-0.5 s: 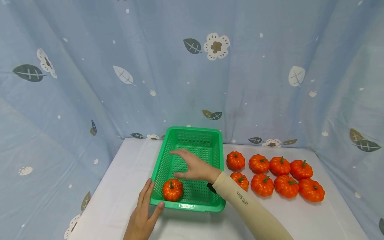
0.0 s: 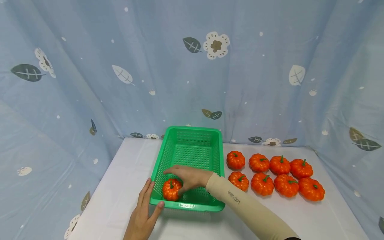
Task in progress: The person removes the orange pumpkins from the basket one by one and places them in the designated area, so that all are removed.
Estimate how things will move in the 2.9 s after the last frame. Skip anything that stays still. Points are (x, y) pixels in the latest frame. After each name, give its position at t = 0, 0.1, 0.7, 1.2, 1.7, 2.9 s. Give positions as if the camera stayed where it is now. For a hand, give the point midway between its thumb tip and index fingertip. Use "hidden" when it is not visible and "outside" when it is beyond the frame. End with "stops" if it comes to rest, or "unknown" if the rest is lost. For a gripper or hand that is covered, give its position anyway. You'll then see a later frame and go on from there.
small orange pumpkin: (172, 190) (172, 190) (172, 191) (175, 179) (194, 170) (239, 203)
right hand: (167, 187) (166, 190) (167, 195) (169, 181) (189, 172) (235, 204)

